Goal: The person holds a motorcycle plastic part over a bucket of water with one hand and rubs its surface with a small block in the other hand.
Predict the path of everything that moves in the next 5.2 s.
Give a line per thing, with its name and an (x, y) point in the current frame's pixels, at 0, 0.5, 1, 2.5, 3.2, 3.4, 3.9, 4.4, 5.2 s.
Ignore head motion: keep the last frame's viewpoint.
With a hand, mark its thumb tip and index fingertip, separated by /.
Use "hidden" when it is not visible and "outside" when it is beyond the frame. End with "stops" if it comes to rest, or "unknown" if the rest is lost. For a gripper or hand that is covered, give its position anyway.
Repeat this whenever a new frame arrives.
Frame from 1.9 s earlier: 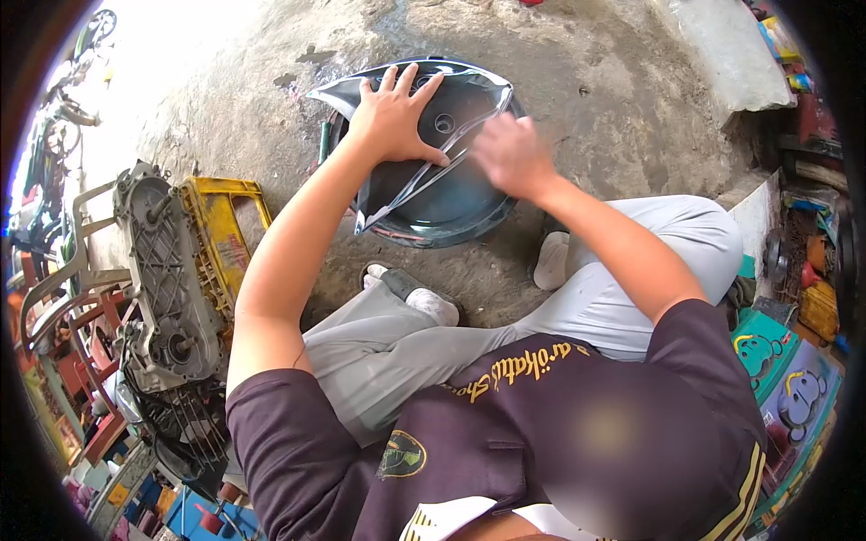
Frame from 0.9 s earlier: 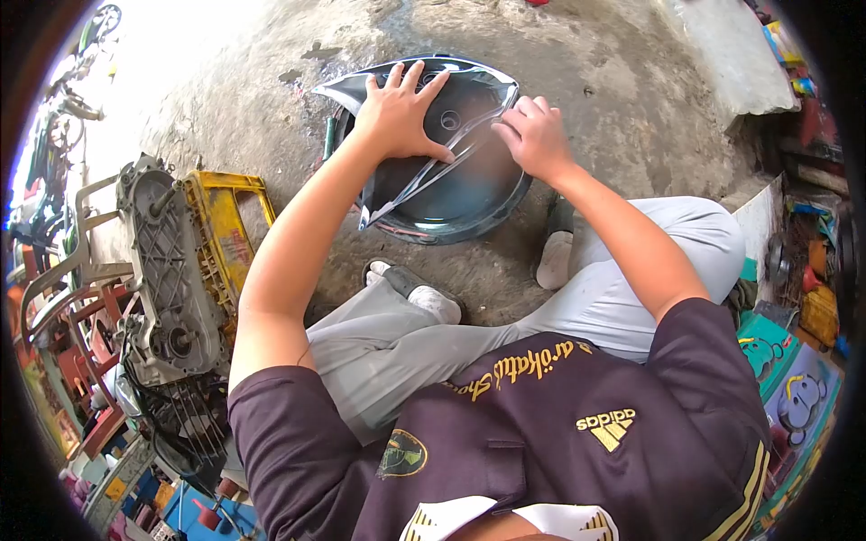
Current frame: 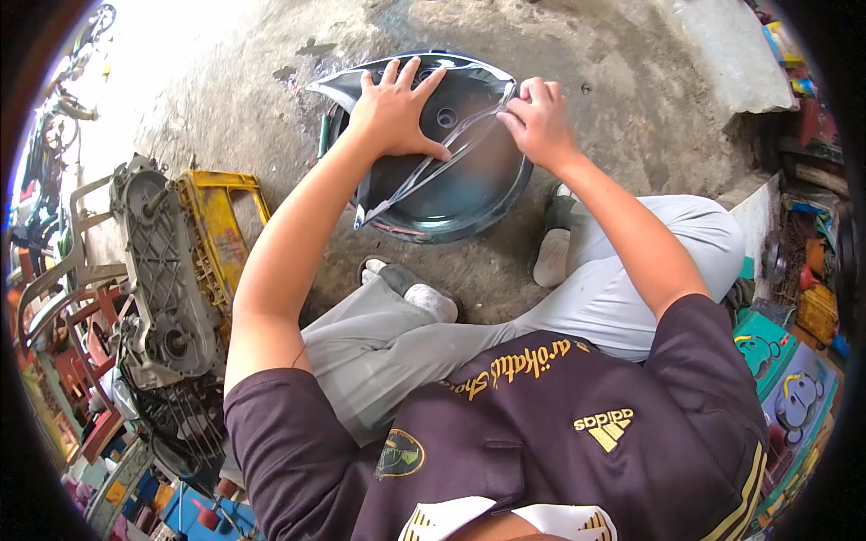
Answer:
small sanding block: (506, 108) hidden hidden hidden (484, 135) (507, 107) hidden hidden (492, 126)
right hand: (495, 121)/(507, 117) (488, 133)/(499, 125) (491, 133)/(499, 124) (481, 146)/(489, 136) (486, 139)/(493, 130) (501, 118)/(511, 112) (479, 150)/(486, 140) (499, 122)/(508, 117) (494, 130)/(499, 123)

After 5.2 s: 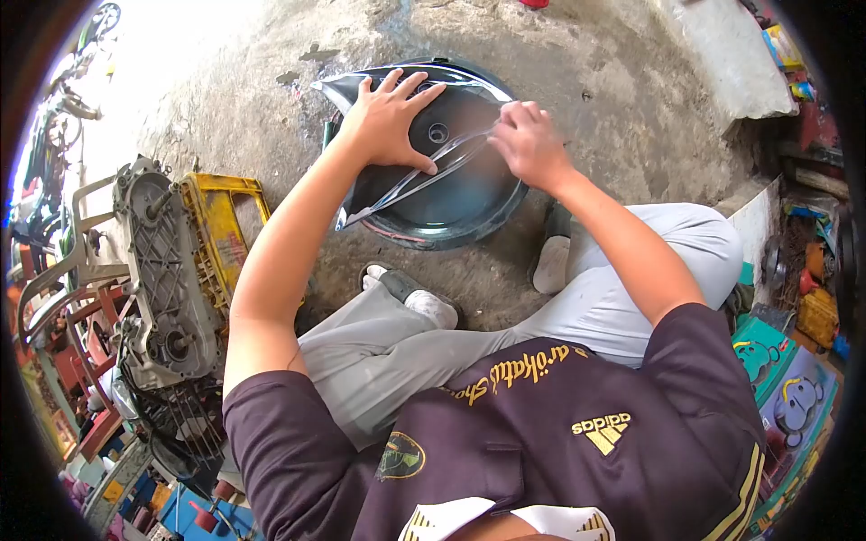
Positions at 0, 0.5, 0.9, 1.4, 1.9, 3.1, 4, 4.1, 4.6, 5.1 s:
small sanding block: (492, 134) (508, 118) (529, 79) (522, 120) (514, 135) (502, 150) (516, 126) (512, 133) (487, 155) (512, 134)
left hand: (426, 166)/(442, 82) (417, 167)/(446, 92) (436, 166)/(464, 96) stops
right hand: (494, 138)/(499, 131) (508, 125)/(515, 120) (524, 81)/(533, 79) (520, 127)/(529, 123) (515, 141)/(522, 138) (505, 152)/(513, 145) (514, 132)/(522, 129) (509, 138)/(516, 132) (490, 160)/(497, 152) (504, 142)/(514, 138)

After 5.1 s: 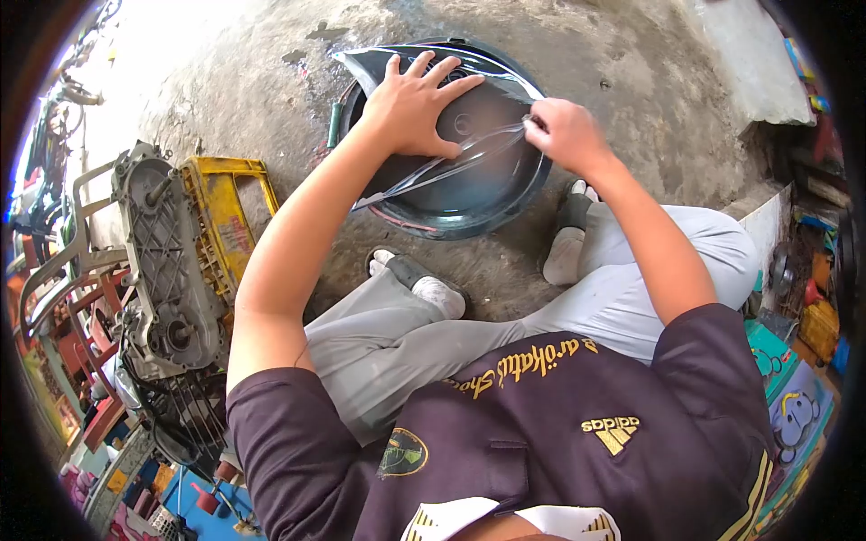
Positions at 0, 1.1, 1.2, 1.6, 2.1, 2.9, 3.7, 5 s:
small sanding block: (532, 122) (522, 116) (524, 115) (515, 121) (497, 138) (523, 114) (529, 106) (525, 106)
right hand: (523, 131)/(534, 127) (517, 124)/(529, 124) (519, 121)/(530, 122) (511, 128)/(521, 125) (501, 139)/(511, 136) (518, 120)/(526, 117) (523, 113)/(531, 110) (521, 111)/(529, 107)

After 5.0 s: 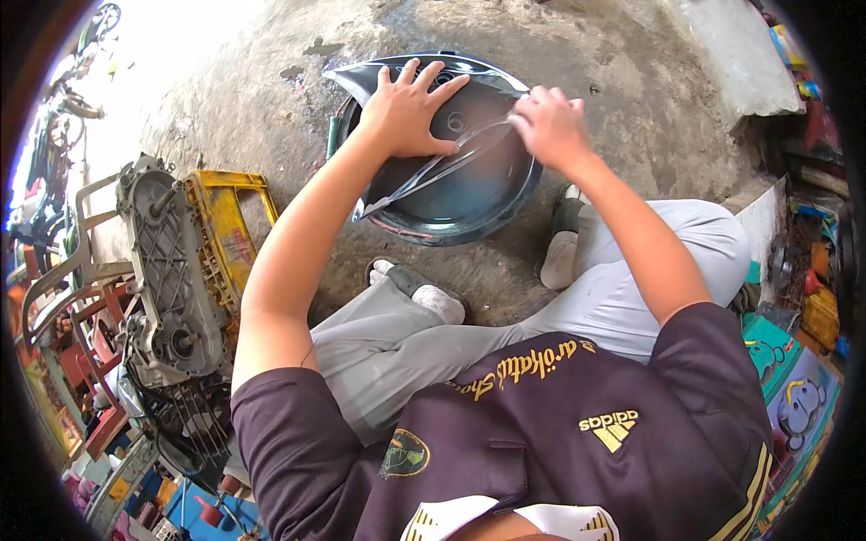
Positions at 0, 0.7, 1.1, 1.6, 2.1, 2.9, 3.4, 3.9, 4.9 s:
small sanding block: (514, 114) (490, 151) hidden hidden hidden hidden hidden (515, 105) hidden
right hand: (511, 119)/(518, 114) (487, 158)/(496, 152) (503, 137)/(512, 133) (491, 151)/(499, 148) (483, 160)/(494, 157) (494, 133)/(504, 130) (485, 147)/(494, 143) (512, 109)/(522, 111) (486, 143)/(495, 142)

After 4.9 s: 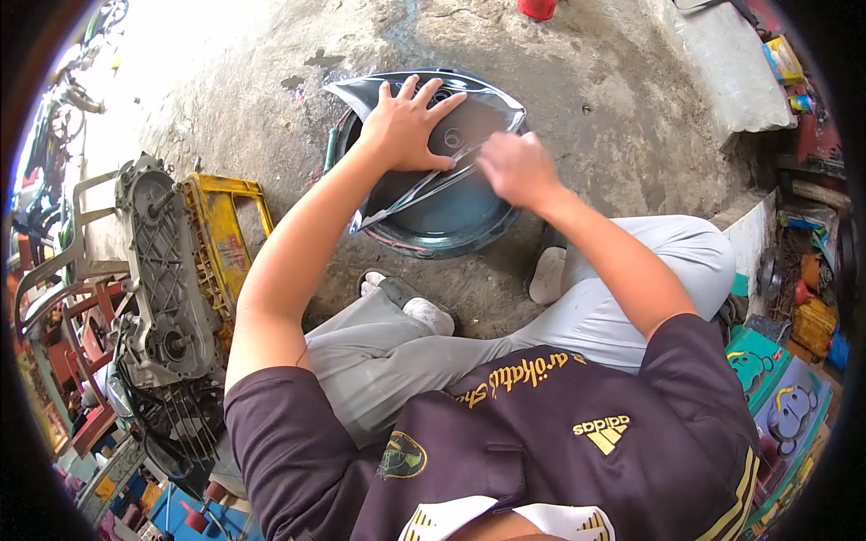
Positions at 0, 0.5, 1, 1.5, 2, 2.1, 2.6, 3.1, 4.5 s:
small sanding block: hidden hidden (511, 129) (497, 145) (482, 163) (487, 156) (509, 126) hidden (511, 126)
right hand: (479, 160)/(489, 159) (481, 158)/(492, 157) (506, 135)/(515, 135) (498, 148)/(508, 150) (482, 167)/(493, 166) (490, 153)/(501, 153) (500, 133)/(511, 136) (484, 164)/(495, 163) (507, 131)/(517, 132)

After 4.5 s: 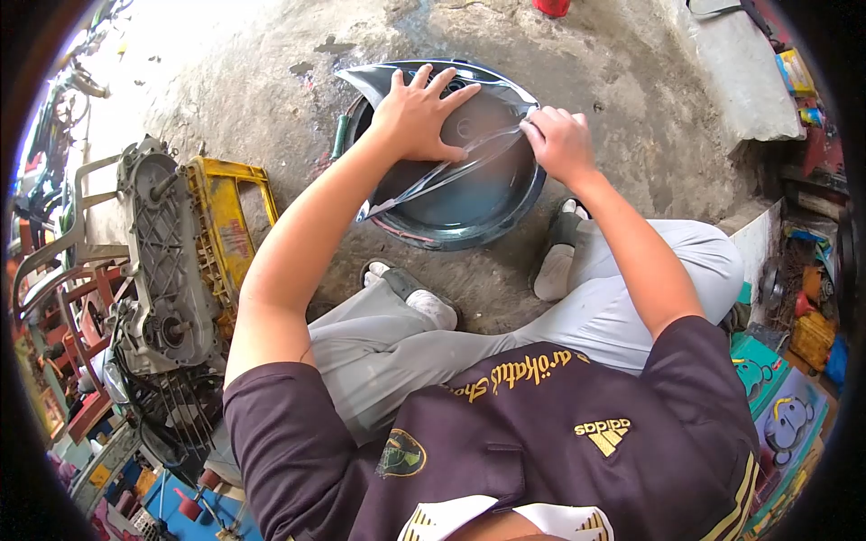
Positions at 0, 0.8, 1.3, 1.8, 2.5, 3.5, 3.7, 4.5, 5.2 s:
small sanding block: (525, 119) (526, 125) (494, 159) hidden hidden (521, 131) hidden hidden hidden
right hand: (521, 125)/(530, 126) (521, 131)/(530, 131) (493, 160)/(505, 158) (505, 147)/(515, 143) (495, 163)/(504, 159) (516, 136)/(526, 138) (510, 147)/(518, 144) (518, 132)/(529, 134) (513, 138)/(524, 142)

